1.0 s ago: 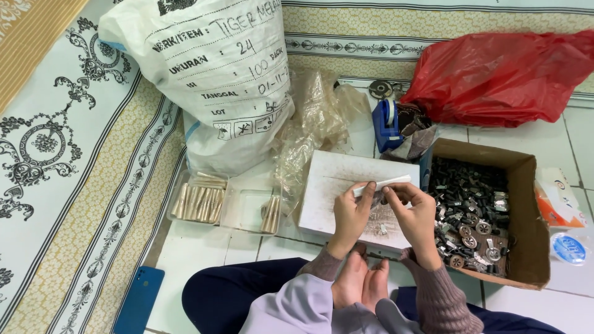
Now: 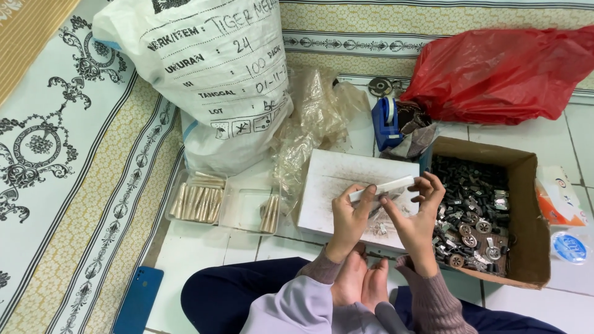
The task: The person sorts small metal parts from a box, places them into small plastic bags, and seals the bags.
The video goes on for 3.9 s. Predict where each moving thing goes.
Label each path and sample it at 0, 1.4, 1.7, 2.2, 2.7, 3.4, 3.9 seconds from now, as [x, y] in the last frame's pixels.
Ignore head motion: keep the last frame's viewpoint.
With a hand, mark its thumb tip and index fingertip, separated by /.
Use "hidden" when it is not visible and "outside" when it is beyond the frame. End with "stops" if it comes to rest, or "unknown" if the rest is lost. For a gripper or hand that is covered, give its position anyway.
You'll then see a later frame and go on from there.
small white rolled packet: [382, 188] [338, 215] [300, 216] [236, 199] [261, 200] hidden hidden
left hand: [374, 186]/[374, 205] [335, 220]/[334, 213] [302, 223]/[298, 208] [240, 202]/[236, 200] [266, 212]/[260, 210] [263, 205]/[250, 196] [355, 165]/[347, 150]
right hand: [381, 198]/[425, 173] [344, 217]/[347, 217] [316, 215]/[315, 211] [259, 198]/[252, 185] [265, 206]/[262, 198] [270, 194]/[269, 186] [358, 161]/[358, 158]

